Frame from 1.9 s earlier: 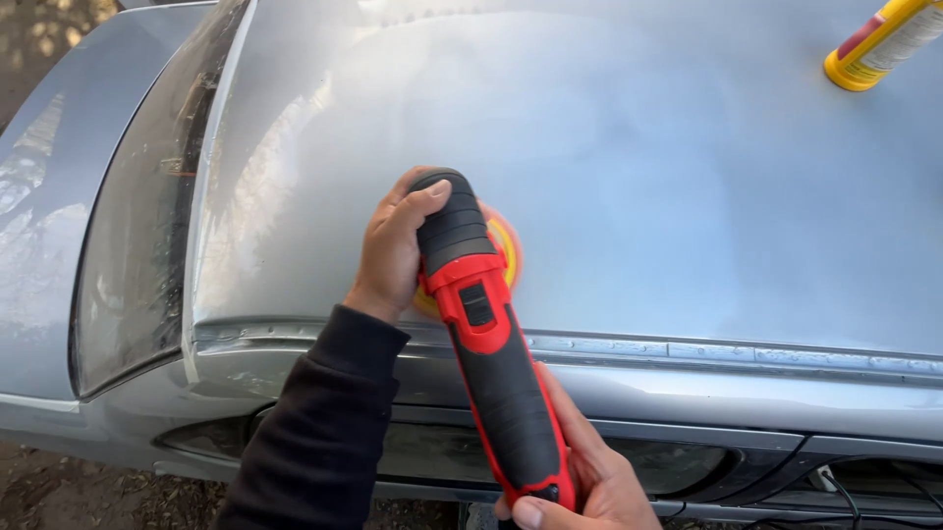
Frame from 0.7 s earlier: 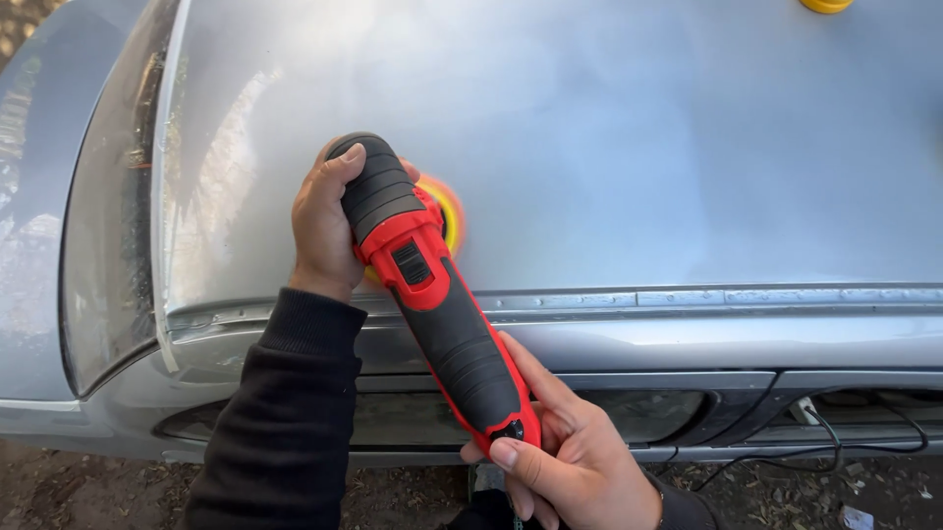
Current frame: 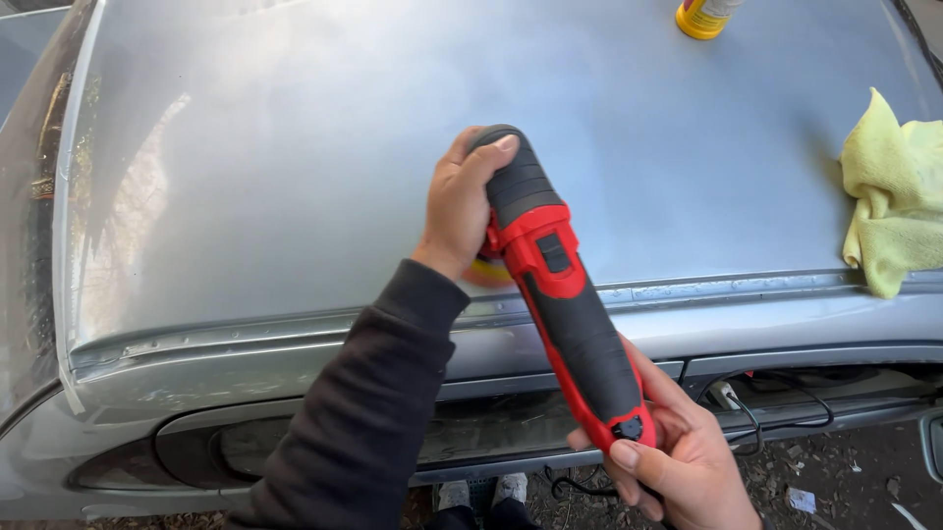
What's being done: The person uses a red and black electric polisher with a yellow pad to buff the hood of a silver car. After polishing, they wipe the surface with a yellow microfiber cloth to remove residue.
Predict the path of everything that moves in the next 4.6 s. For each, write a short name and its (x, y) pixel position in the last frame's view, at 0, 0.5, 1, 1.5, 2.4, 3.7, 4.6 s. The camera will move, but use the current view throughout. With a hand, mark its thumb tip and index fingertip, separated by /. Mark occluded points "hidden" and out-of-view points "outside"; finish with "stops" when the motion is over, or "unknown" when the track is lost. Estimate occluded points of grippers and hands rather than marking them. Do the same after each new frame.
red and black electric polisher: (560, 283) (650, 275) (511, 237) (310, 228) (278, 157) (410, 73) (218, 6)
left hand: (503, 142)/(512, 141) (605, 134)/(608, 135) (451, 89)/(464, 91) (223, 85)/(257, 84) (212, 21)/(253, 37) outside outside
right hand: (620, 450)/(617, 349) (712, 431)/(696, 346) (577, 373)/(569, 290) (374, 345)/(382, 258) (324, 279)/(345, 200) (455, 138)/(449, 101) (259, 46)/(283, 34)

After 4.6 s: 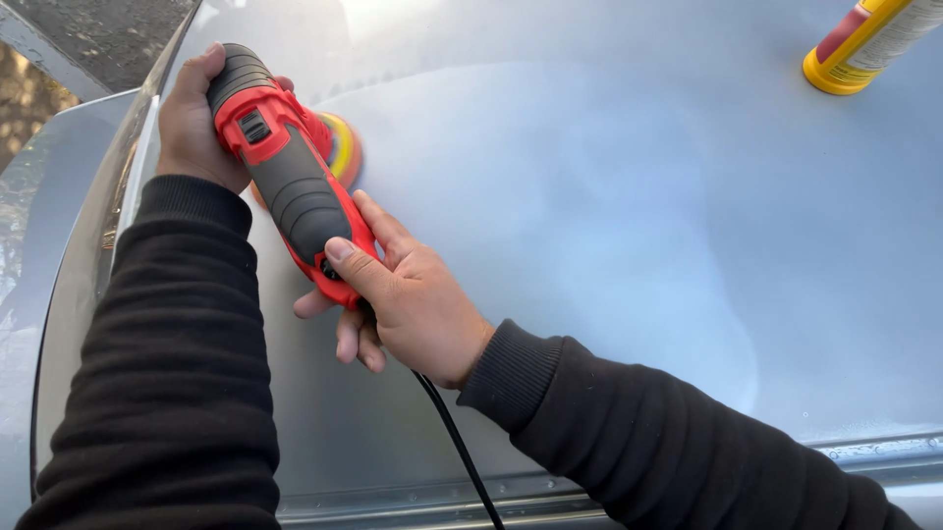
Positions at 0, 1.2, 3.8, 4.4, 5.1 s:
red and black electric polisher: (292, 169) (718, 169) outside outside outside
left hand: (210, 50)/(255, 61) outside/(698, 15) outside outside/(430, 510) (468, 520)/(421, 485)
right hand: (344, 247)/(363, 194) (832, 294)/(773, 232) outside outside outside

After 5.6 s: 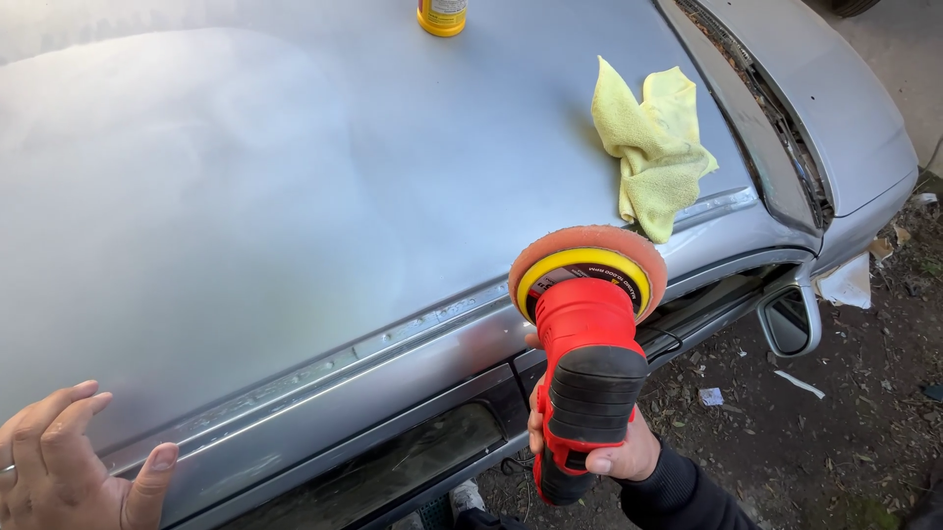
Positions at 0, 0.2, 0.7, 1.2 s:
red and black electric polisher: (586, 365) (593, 368) (631, 363) (660, 392)
right hand: (597, 463)/(534, 341) (607, 467)/(536, 342) (699, 440)/(548, 340) (745, 465)/(558, 392)

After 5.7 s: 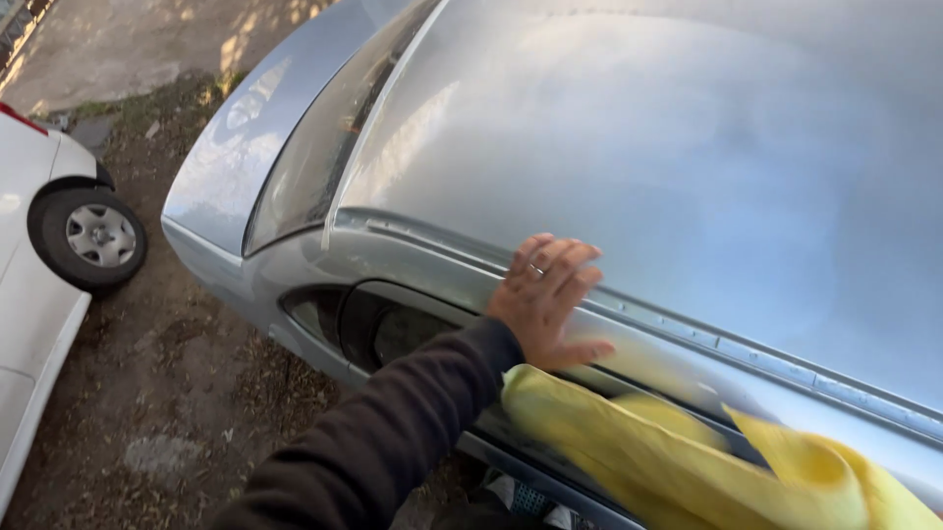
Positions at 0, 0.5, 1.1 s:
yellow microfiber cloth: (715, 464) outside outside
left hand: (616, 351)/(594, 279) outside outside
right hand: (781, 501)/(707, 456) (752, 495)/(692, 447) outside/(703, 525)

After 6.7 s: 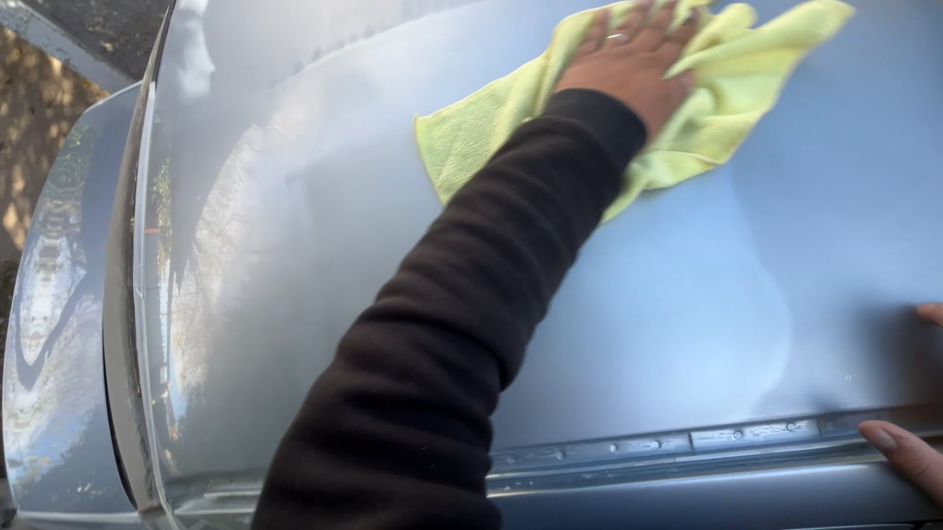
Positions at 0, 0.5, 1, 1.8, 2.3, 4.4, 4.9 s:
yellow microfiber cloth: (648, 103) (162, 211) (618, 88) (579, 233) (251, 278) (572, 407) (285, 446)
left hand: (682, 76)/(683, 11) (192, 146)/(156, 124) (606, 66)/outside (647, 206)/(631, 130) (300, 254)/(263, 205) (579, 413)/(568, 329) (345, 434)/(307, 379)

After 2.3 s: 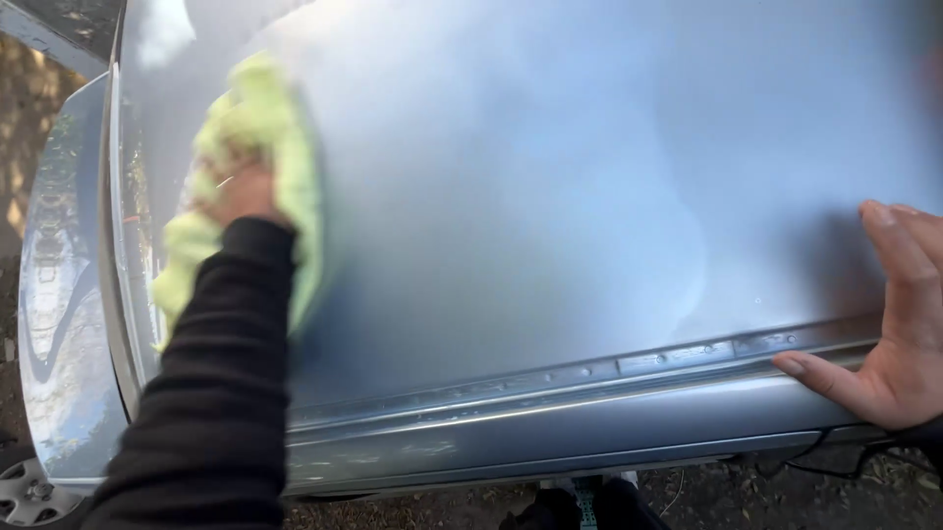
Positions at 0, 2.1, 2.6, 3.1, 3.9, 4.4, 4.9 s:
yellow microfiber cloth: (248, 199) (550, 264) (293, 340) (379, 322) (681, 276) (231, 370) (596, 291)
left hand: (292, 174)/(254, 129) (557, 270)/(543, 190) (347, 327)/(309, 279) (428, 385)/(417, 272) (762, 344)/(789, 230) (254, 339)/(214, 299) (746, 327)/(677, 174)
right hand: (798, 348)/(879, 220) (790, 335)/(807, 246) (731, 338)/(802, 225) (753, 341)/(801, 228) (837, 337)/(844, 246) (815, 351)/(910, 210) (803, 334)/(907, 188)

